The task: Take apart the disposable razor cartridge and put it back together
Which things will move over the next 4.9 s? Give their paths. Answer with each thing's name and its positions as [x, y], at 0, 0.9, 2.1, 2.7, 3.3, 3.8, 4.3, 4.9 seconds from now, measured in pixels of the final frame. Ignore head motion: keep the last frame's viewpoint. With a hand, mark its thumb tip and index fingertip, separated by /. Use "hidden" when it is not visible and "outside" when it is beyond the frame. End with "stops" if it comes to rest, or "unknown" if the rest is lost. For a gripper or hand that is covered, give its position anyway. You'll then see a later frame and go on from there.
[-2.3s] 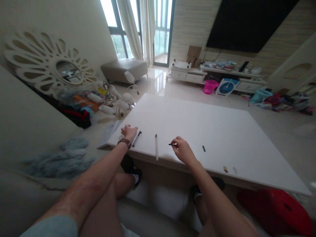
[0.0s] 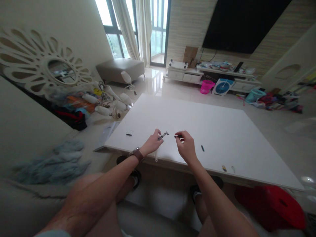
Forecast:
black and green razor cartridge: [176, 136] [174, 132] [169, 135] [170, 133] [168, 132] [166, 132] stops
left hand: [162, 140]/[162, 137] [168, 136]/[165, 145] [167, 136]/[167, 140] [167, 136]/[169, 146] [166, 135]/[168, 144] [166, 136]/[167, 142] [166, 137]/[166, 143] [167, 138]/[165, 144]
right hand: [177, 137]/[174, 136] [174, 133]/[176, 131] [169, 137]/[172, 132] [173, 134]/[175, 133] [171, 136]/[171, 133] [169, 136]/[169, 133] [169, 137]/[169, 133] [167, 139]/[167, 135]

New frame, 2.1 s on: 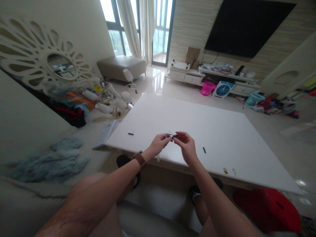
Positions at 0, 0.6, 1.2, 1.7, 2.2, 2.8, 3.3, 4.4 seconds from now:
black and silver razor handle: [167, 137] [171, 139] [170, 138] [169, 137] [168, 138] [168, 139] [169, 139] [167, 144]
left hand: [172, 137]/[172, 141] [172, 137]/[173, 147] [171, 136]/[172, 145] [171, 137]/[172, 143] [171, 138]/[171, 144] [172, 139]/[170, 145] [173, 139]/[171, 146] [176, 146]/[167, 150]
right hand: [174, 138]/[176, 133] [178, 135]/[179, 134] [176, 137]/[176, 134] [174, 137]/[174, 134] [174, 138]/[173, 134] [173, 140]/[172, 136] [174, 139]/[175, 134] [172, 144]/[171, 137]

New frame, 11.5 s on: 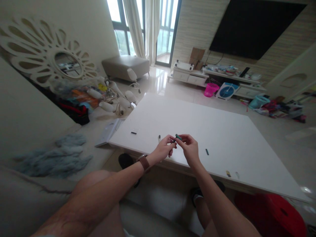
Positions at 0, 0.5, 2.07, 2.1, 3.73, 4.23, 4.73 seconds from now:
black and green razor cartridge: [178, 137] [176, 135] [174, 146] [175, 145] [177, 143] [179, 140] [180, 140]
black and silver razor handle: [172, 146] [172, 150] [175, 148] [175, 147] [177, 147] [179, 145] [180, 144]
right hand: [176, 139]/[178, 137] [177, 138]/[175, 139] [174, 149]/[172, 152] [175, 149]/[172, 152] [177, 144]/[176, 149] [179, 141]/[177, 146] [181, 140]/[178, 146]

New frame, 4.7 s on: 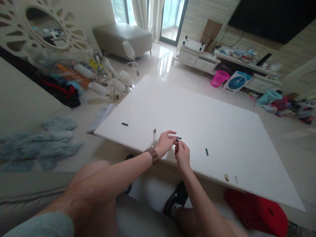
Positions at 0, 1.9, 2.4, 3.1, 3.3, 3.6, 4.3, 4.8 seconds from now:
black and green razor cartridge: [179, 138] [174, 128] [171, 121] [165, 114] [166, 115] [168, 117] [180, 126] [184, 139]
black and silver razor handle: [177, 146] hidden [169, 150] [158, 148] [164, 150] stops
beige toothbrush: [154, 140] [154, 140] [154, 140] [154, 140] [149, 153] [147, 157] [180, 142] [200, 144]
left hand: [176, 139]/[177, 135] [172, 131]/[172, 127] [169, 124]/[167, 121] [165, 118]/[162, 114] [167, 119]/[165, 116] [171, 121]/[168, 118] [179, 128]/[180, 126] [184, 138]/[184, 137]

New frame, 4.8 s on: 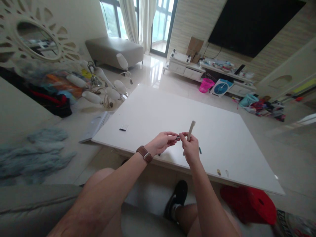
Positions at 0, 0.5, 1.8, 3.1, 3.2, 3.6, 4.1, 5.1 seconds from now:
black and green razor cartridge: [178, 138] [176, 133] [173, 132] [173, 131] [174, 132] [174, 132] [174, 131] [171, 127]
beige toothbrush: [189, 136] hidden [181, 136] [179, 136] [181, 134] [180, 135] [181, 135] [181, 133]
left hand: [179, 137]/[178, 136] [177, 134]/[177, 135] [175, 131]/[175, 132] [176, 131]/[176, 131] [176, 131]/[176, 131] [175, 131]/[176, 131] [176, 130]/[176, 131] [172, 126]/[171, 127]

